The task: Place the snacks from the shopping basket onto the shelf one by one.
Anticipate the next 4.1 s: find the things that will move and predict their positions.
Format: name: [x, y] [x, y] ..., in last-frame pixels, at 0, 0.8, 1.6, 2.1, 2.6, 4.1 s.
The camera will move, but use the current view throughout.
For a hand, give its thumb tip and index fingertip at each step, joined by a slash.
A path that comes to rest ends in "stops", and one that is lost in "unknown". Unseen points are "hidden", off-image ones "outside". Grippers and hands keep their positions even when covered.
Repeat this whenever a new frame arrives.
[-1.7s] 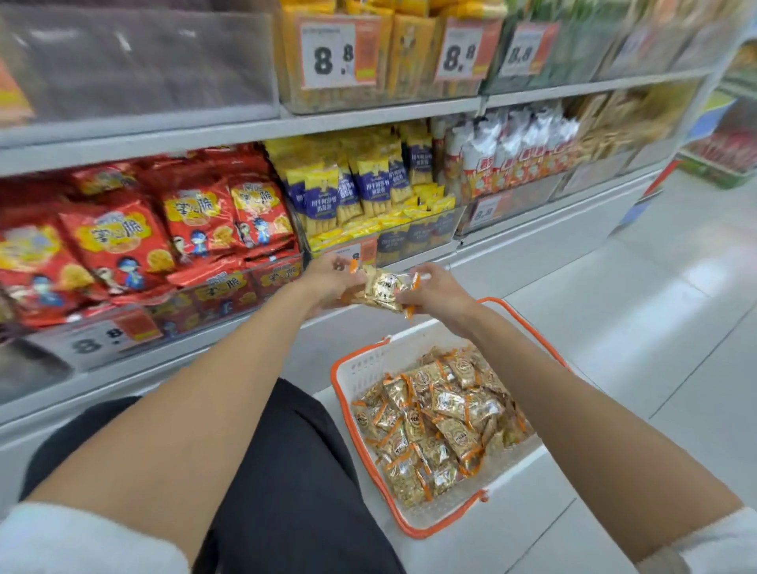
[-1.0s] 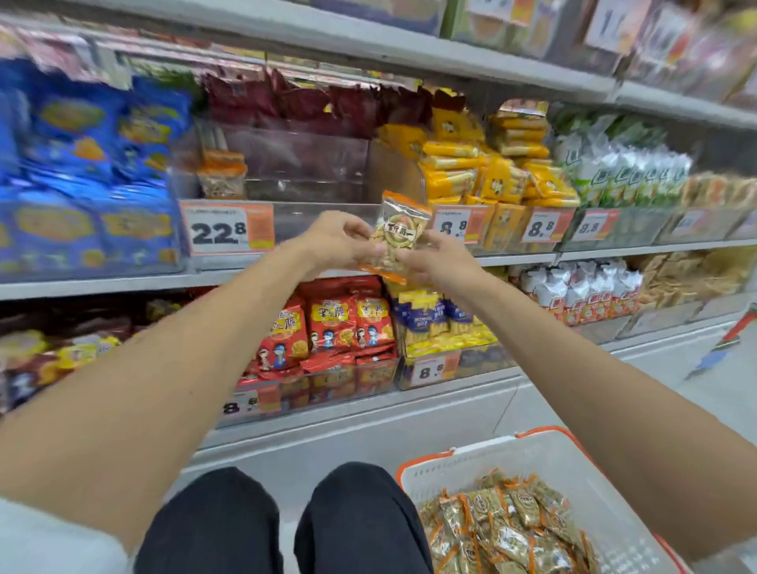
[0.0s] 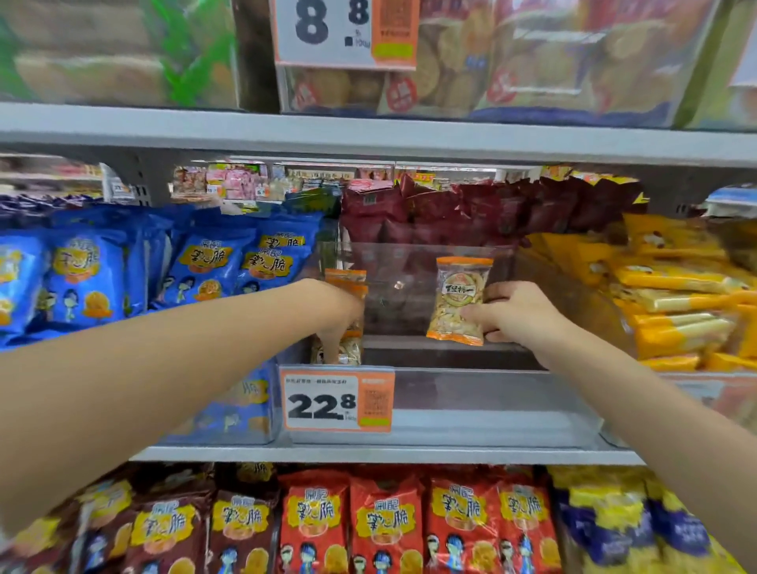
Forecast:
gold snack packet with orange ends: [459, 301] [358, 343] [336, 340] [333, 338] [335, 334] [357, 371]
left hand: [339, 365]/[344, 325] [331, 326]/[343, 303] [331, 320]/[344, 302] [332, 317]/[344, 302] [336, 314]/[347, 296] [641, 552]/[644, 558]
right hand: [459, 310]/[473, 296] [365, 364]/[367, 360] [354, 376]/[341, 361] [341, 371]/[349, 360] [326, 364]/[342, 346] outside

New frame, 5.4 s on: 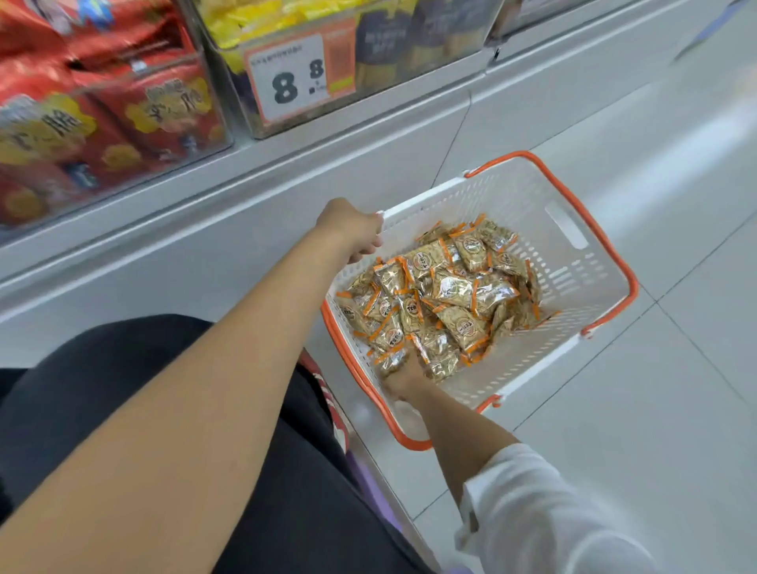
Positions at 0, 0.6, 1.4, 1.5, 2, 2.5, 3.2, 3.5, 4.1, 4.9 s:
gold snack packet with orange ends: [392, 360] [394, 264] [381, 108] outside hidden hidden hidden hidden hidden hidden
left hand: [376, 221]/[375, 233] [388, 235]/[372, 260] [373, 115]/[361, 92] outside unknown
right hand: [382, 383]/[401, 362] [404, 277]/[400, 264] [388, 75]/[385, 89] outside unknown

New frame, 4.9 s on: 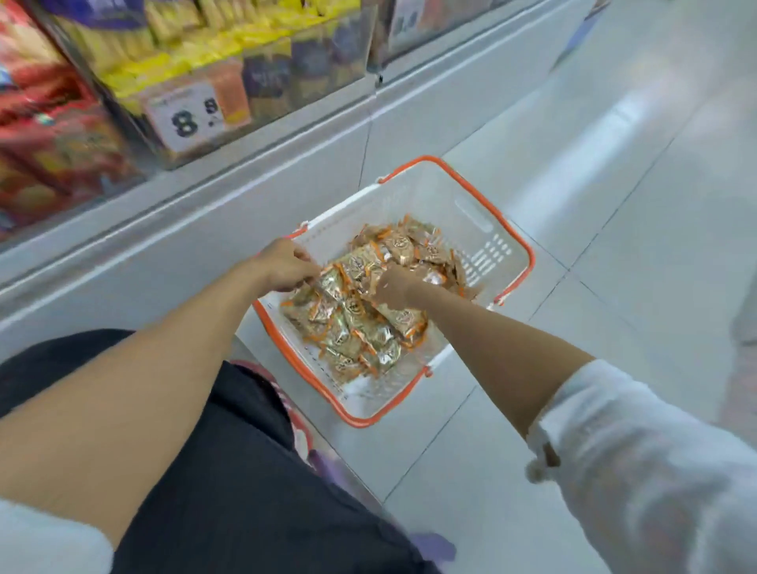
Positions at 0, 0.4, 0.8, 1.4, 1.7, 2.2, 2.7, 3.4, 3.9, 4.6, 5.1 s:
gold snack packet with orange ends: [403, 320] [392, 312] [362, 285] [326, 201] [229, 69] hidden hidden hidden hidden hidden hidden
left hand: [311, 280]/[311, 284] [320, 273]/[321, 284] [315, 253]/[314, 271] [303, 210]/[308, 205] [190, 100]/[202, 82] unknown
right hand: [376, 298]/[380, 298] [390, 337]/[411, 311] [369, 292]/[374, 312] [350, 194]/[346, 197] [268, 104]/[277, 100] unknown

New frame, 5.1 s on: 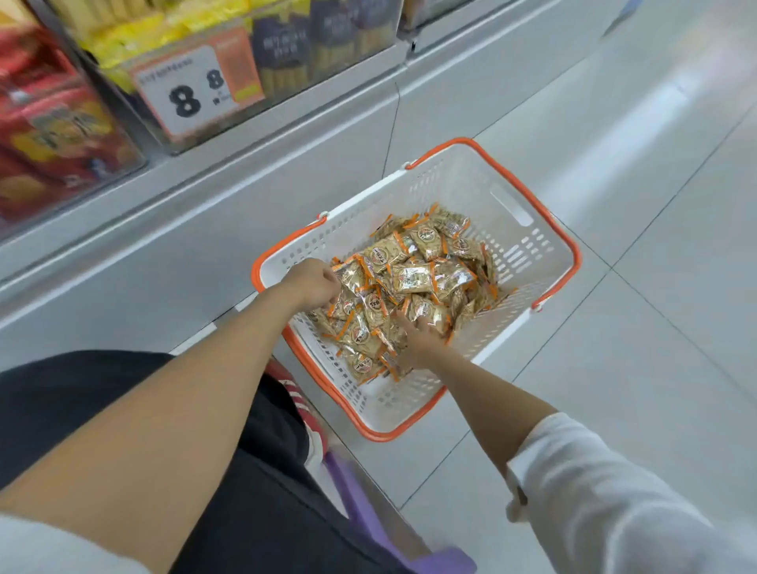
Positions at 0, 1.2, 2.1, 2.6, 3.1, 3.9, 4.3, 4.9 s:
gold snack packet with orange ends: [396, 333] [364, 265] hidden hidden hidden hidden hidden hidden
left hand: [332, 289]/[335, 301] [343, 267]/[331, 270] unknown
right hand: [399, 363]/[401, 315] [371, 280]/[387, 296] unknown

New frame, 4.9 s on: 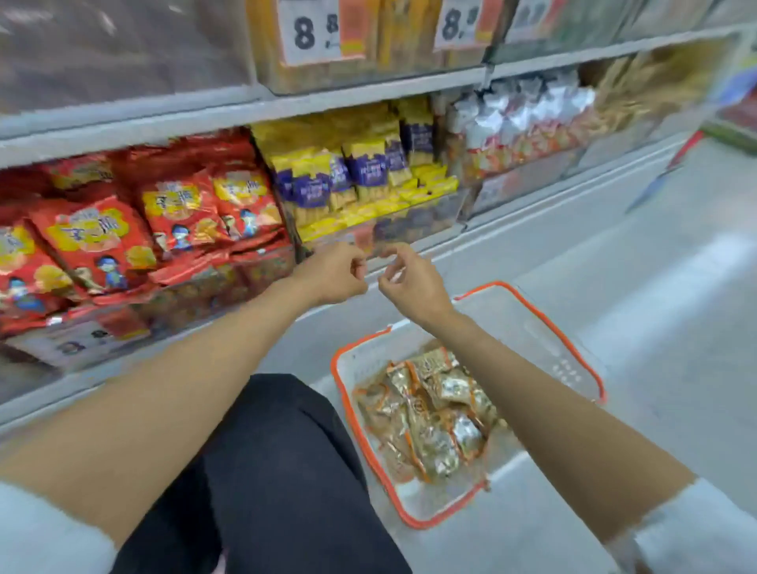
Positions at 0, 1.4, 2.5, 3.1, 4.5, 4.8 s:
gold snack packet with orange ends: hidden [442, 395] [356, 248] outside hidden outside
left hand: [360, 287]/[359, 284] [391, 355]/[388, 357] [329, 246]/[332, 241] outside outside [200, 87]/[177, 86]
right hand: [381, 281]/[382, 261] [441, 404]/[471, 416] [365, 276]/[363, 251] [70, 10]/outside outside [229, 100]/[218, 87]

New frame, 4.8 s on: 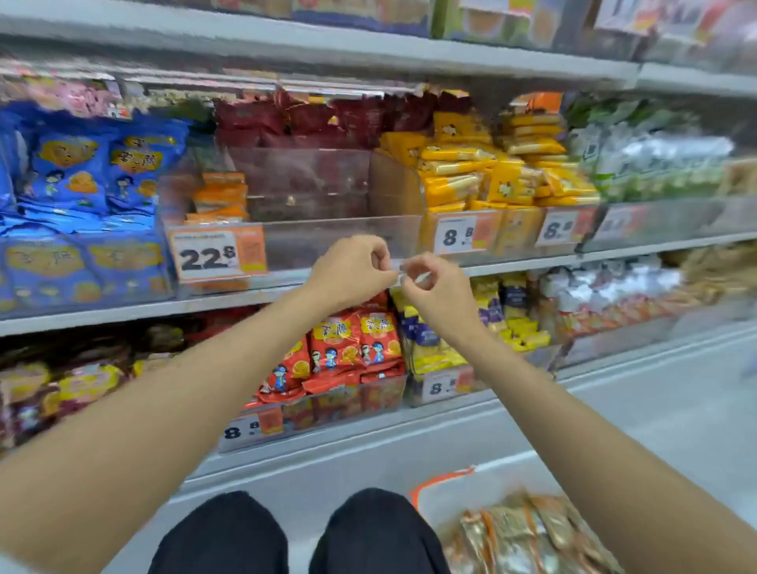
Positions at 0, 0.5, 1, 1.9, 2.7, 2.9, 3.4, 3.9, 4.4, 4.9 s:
gold snack packet with orange ends: hidden hidden outside [492, 462] [421, 307] [380, 273] [219, 165] [211, 225] [207, 220] [219, 222]
left hand: [393, 275]/[382, 275] [491, 439]/[491, 447] [477, 492]/[474, 497] [497, 478]/[493, 464] [402, 306]/[395, 296] [372, 262]/[367, 254] [188, 129]/[195, 131] [207, 217]/[206, 217] [203, 216]/[196, 212] [204, 218]/[206, 212]
right hand: [405, 281]/[401, 275] [522, 483]/[516, 476] outside [513, 450]/[505, 461] [436, 349]/[439, 343] [391, 280]/[387, 270] [228, 177]/[237, 168] [229, 216]/[234, 226] [239, 169]/[259, 213] [222, 203]/[225, 205]

